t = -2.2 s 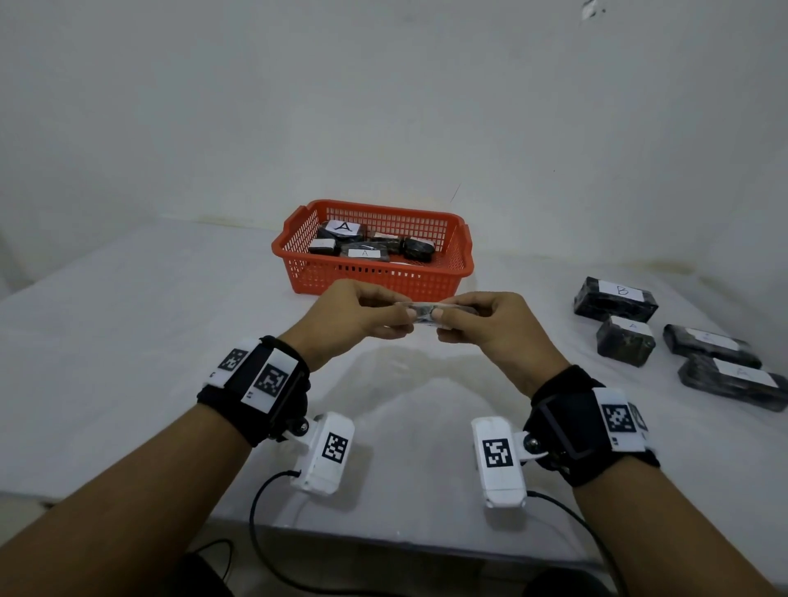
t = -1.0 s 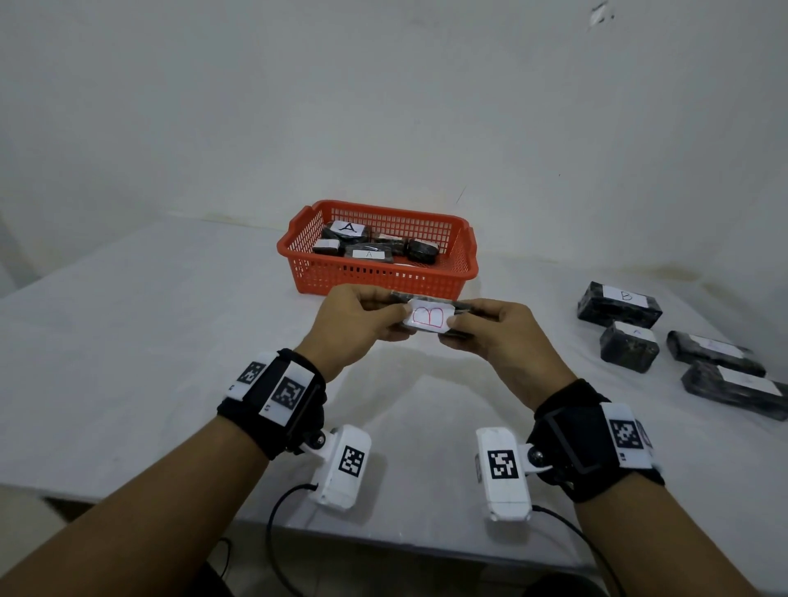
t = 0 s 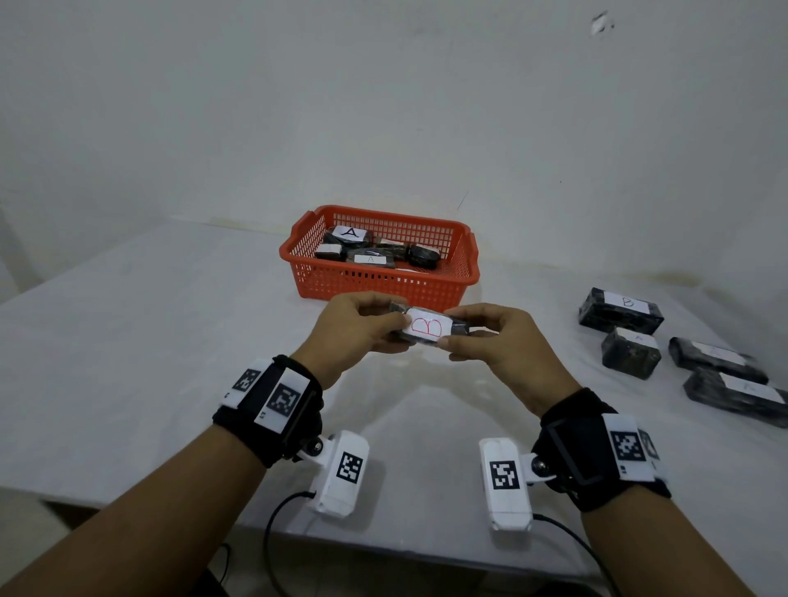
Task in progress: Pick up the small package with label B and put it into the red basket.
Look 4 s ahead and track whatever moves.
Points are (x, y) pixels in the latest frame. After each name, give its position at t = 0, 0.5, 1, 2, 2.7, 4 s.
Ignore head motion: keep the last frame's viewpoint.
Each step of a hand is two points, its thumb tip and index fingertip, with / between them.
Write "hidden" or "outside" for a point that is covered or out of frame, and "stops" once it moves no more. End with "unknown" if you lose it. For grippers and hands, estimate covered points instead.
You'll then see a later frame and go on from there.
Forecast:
small dark package with red B label: (427, 325) (434, 322) (438, 324) (450, 326) (449, 331) (423, 337)
left hand: (407, 318)/(408, 309) (424, 325)/(420, 312) (423, 328)/(423, 320) (425, 321)/(427, 313) (424, 328)/(424, 321) (407, 347)/(416, 330)
right hand: (442, 341)/(445, 317) (450, 327)/(447, 322) (453, 326)/(452, 325) (463, 327)/(459, 320) (466, 329)/(459, 323) (440, 349)/(427, 327)

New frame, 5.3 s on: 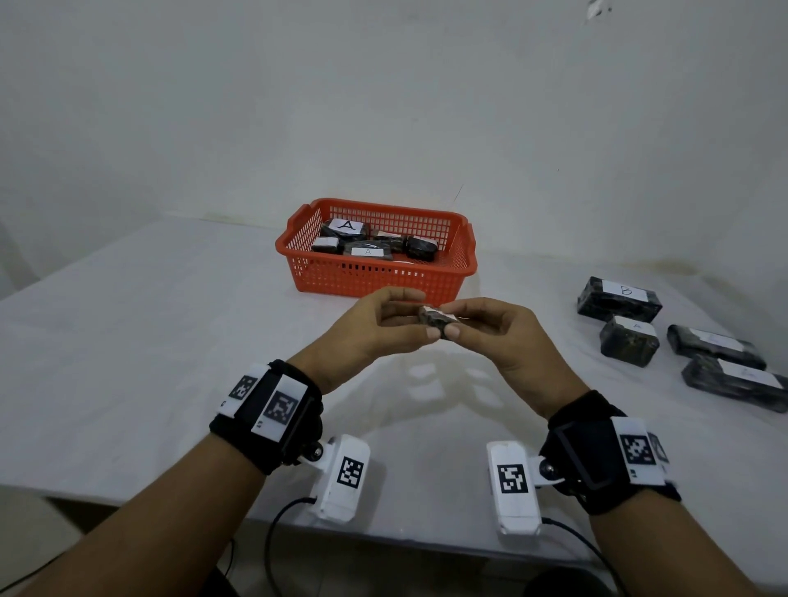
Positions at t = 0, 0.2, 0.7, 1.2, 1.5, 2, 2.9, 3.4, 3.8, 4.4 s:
small dark package with red B label: (437, 319) (438, 317) (442, 319) (441, 318) (452, 320) (442, 335) (439, 320) (442, 326) (441, 324) (429, 315)
left hand: (435, 335)/(422, 300) (432, 327)/(421, 296) (435, 322)/(419, 301) (438, 324)/(423, 304) (445, 327)/(429, 297) (435, 321)/(439, 296) (438, 304)/(444, 311) (442, 326)/(445, 318) (443, 324)/(449, 319) (439, 291)/(412, 324)
right hand: (452, 329)/(443, 311) (448, 333)/(444, 311) (448, 323)/(443, 313) (446, 332)/(446, 314) (465, 317)/(444, 299) (453, 324)/(458, 308) (450, 314)/(438, 311) (448, 329)/(437, 317) (456, 324)/(438, 318) (432, 311)/(429, 298)

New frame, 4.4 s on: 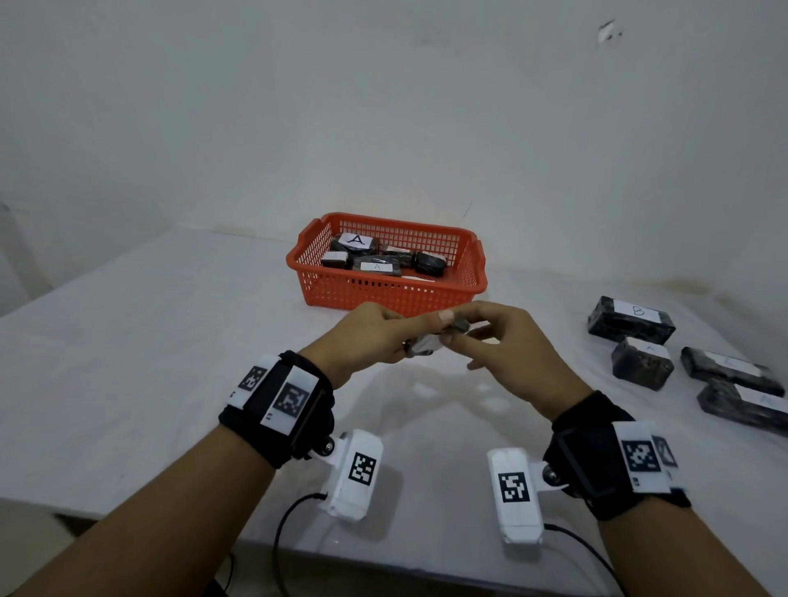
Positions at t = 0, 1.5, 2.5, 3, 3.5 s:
small dark package with red B label: (440, 335) (420, 240) (414, 273) (414, 287) (414, 285)
left hand: (451, 312)/(422, 343) (414, 230)/(407, 242) (407, 269)/(399, 276) unknown
right hand: (443, 332)/(440, 318) (418, 236)/(429, 242) (414, 267)/(425, 272) (425, 275)/(428, 275) (424, 264)/(432, 270)

